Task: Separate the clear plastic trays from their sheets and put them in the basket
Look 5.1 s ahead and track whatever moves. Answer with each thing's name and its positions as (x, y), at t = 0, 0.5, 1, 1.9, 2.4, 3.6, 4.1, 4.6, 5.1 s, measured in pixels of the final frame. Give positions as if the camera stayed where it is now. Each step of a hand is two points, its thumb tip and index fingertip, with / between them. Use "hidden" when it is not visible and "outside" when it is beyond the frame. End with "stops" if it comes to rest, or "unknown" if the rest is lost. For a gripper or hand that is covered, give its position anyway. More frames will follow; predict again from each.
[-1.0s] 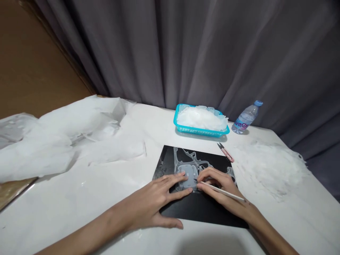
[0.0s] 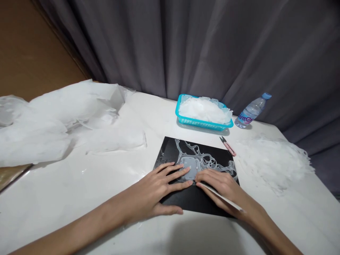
white craft knife: (219, 196) (219, 195) (218, 216) (243, 203) (207, 186) (298, 153) (273, 159) (246, 166) (211, 185)
clear plastic tray: (190, 167) (190, 167) (188, 167) (183, 182) (186, 186) (176, 162) (176, 162) (178, 165) (179, 170)
leftover clear plastic sheet frame: (204, 158) (204, 158) (207, 160) (198, 163) (207, 165) (303, 142) hidden hidden hidden
left hand: (183, 217)/(196, 183) (181, 216)/(195, 182) (187, 218)/(192, 187) (188, 174)/(184, 179) (186, 183)/(190, 185) (166, 146)/(180, 153) (164, 145)/(180, 152) (166, 147)/(183, 155) (168, 148)/(184, 161)
right hand: (200, 184)/(194, 185) (199, 187)/(196, 186) (196, 188)/(186, 180) (209, 187)/(192, 195) (187, 173)/(190, 179) (292, 143)/(294, 143) unknown

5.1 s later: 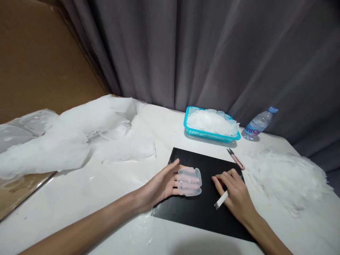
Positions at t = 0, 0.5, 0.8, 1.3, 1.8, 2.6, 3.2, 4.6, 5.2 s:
white craft knife: (222, 199) (222, 197) (222, 196) (221, 196) (223, 196) (209, 166) (200, 147) (206, 159) (213, 166)
clear plastic tray: (190, 181) (188, 177) (186, 173) (185, 170) (185, 172) (212, 119) hidden hidden hidden
sheet of clear plastic trays: (129, 150) (129, 150) (129, 150) (129, 150) (129, 150) (129, 150) (128, 149) (183, 183) (187, 184)
left hand: (181, 158)/(195, 172) (179, 157)/(194, 167) (176, 155)/(192, 163) (175, 154)/(188, 160) (171, 152)/(191, 158) (161, 150)/(161, 145) (145, 154)/(140, 141) (161, 139)/(176, 160) (169, 154)/(172, 156)
right hand: (216, 179)/(214, 182) (216, 178)/(215, 181) (215, 178)/(215, 181) (215, 177)/(215, 180) (217, 177)/(214, 180) (221, 118)/(221, 120) (198, 143)/(199, 137) (199, 162)/(206, 170) (209, 179)/(217, 176)

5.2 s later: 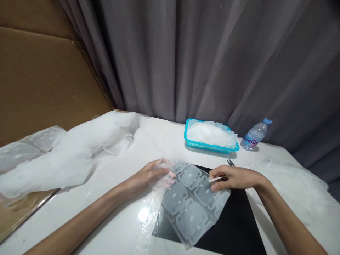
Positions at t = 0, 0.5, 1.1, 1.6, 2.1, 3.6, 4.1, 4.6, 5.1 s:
white craft knife: (216, 178) (230, 174) (196, 180) (192, 180) (200, 181) (238, 198) (236, 192) (246, 197) (231, 251)
sheet of clear plastic trays: (190, 198) (209, 178) (191, 211) (193, 209) (196, 213) (206, 206) (206, 204) (205, 205) (196, 204)
left hand: (172, 167)/(175, 169) (169, 165)/(173, 162) (162, 159)/(163, 161) (166, 161)/(168, 168) (187, 188)/(182, 166) (213, 194)/(209, 171) (213, 194)/(209, 169) (211, 191)/(207, 169) (191, 173)/(184, 164)
right hand: (212, 193)/(219, 190) (225, 172)/(229, 178) (198, 177)/(197, 180) (186, 179)/(186, 170) (200, 181)/(199, 183) (219, 188)/(217, 188) (217, 187)/(216, 188) (222, 182)/(220, 185) (231, 251)/(226, 235)

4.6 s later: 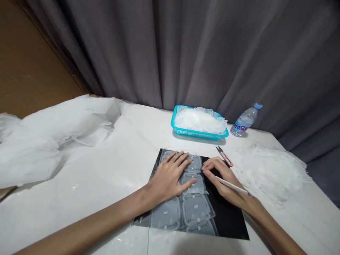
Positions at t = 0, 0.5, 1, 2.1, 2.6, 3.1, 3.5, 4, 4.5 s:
white craft knife: (228, 184) (212, 233) (231, 179) (214, 171) (214, 171) (215, 172) stops
sheet of clear plastic trays: (183, 197) (174, 195) (192, 191) (186, 182) (186, 181) (186, 184) stops
clear plastic tray: hidden hidden hidden hidden (214, 114) (213, 137) (211, 139) (208, 138) (207, 140)
clear plastic tray: hidden hidden (226, 184) (214, 169) stops
left hand: (196, 180)/(193, 158) (176, 163)/(169, 154) (165, 171)/(158, 171) (214, 108)/(212, 103) (221, 112)/(216, 112) (197, 99)/(216, 132) (186, 94)/(214, 134) (184, 95)/(212, 131) (187, 99)/(212, 135)
right hand: (206, 171)/(205, 173) (213, 233)/(209, 219) (226, 171)/(222, 175) (214, 160)/(212, 160) stops

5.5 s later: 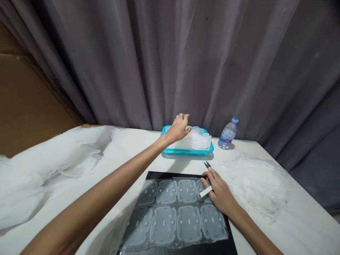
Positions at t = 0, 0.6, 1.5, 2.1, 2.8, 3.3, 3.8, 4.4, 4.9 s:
white craft knife: (206, 191) (225, 194) (230, 213) (235, 219) (231, 239) (228, 197) (226, 228) (214, 216) (211, 206)
sheet of clear plastic trays: (177, 209) (179, 217) (179, 214) (177, 215) (178, 214) (175, 214) (173, 218) (174, 219) (174, 215)
clear plastic tray: (205, 188) (203, 197) (201, 195) (202, 194) (202, 193) (205, 182) (193, 200) (194, 208) (192, 204)
left hand: (198, 128)/(195, 118) (184, 224)/(192, 196) (205, 226)/(205, 197) (205, 228)/(205, 198) (205, 221)/(204, 199) (203, 221)/(197, 179) (193, 189)/(197, 195) (198, 200)/(198, 196) (198, 220)/(203, 226)
right hand: (204, 179)/(202, 178) (216, 177)/(207, 176) (209, 211)/(209, 214) (212, 211)/(209, 214) (207, 215)/(205, 214) (216, 180)/(213, 180) (200, 217)/(192, 211) (203, 197)/(200, 197) (206, 190)/(207, 196)

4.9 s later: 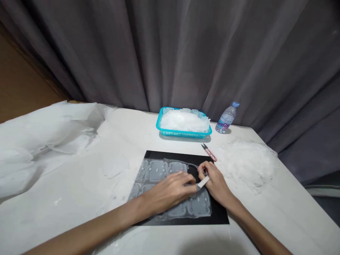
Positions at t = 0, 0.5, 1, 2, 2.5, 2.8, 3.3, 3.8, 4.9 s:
white craft knife: (203, 181) (210, 170) (209, 187) (207, 186) stops
sheet of clear plastic trays: (170, 188) (168, 192) (167, 195) stops
clear plastic tray: (186, 179) (184, 175) (186, 176) (181, 164) (180, 165) (180, 166) (181, 171) (182, 172) (180, 164)
left hand: (192, 192)/(196, 196) (188, 164)/(186, 168) (190, 170)/(192, 172) (171, 139)/(190, 155) (169, 138)/(190, 156) (169, 138)/(190, 160) (179, 162)/(186, 168) (182, 163)/(192, 166) (178, 152)/(191, 154)
right hand: (200, 168)/(200, 173) (208, 162)/(203, 160) (197, 172)/(196, 174) stops

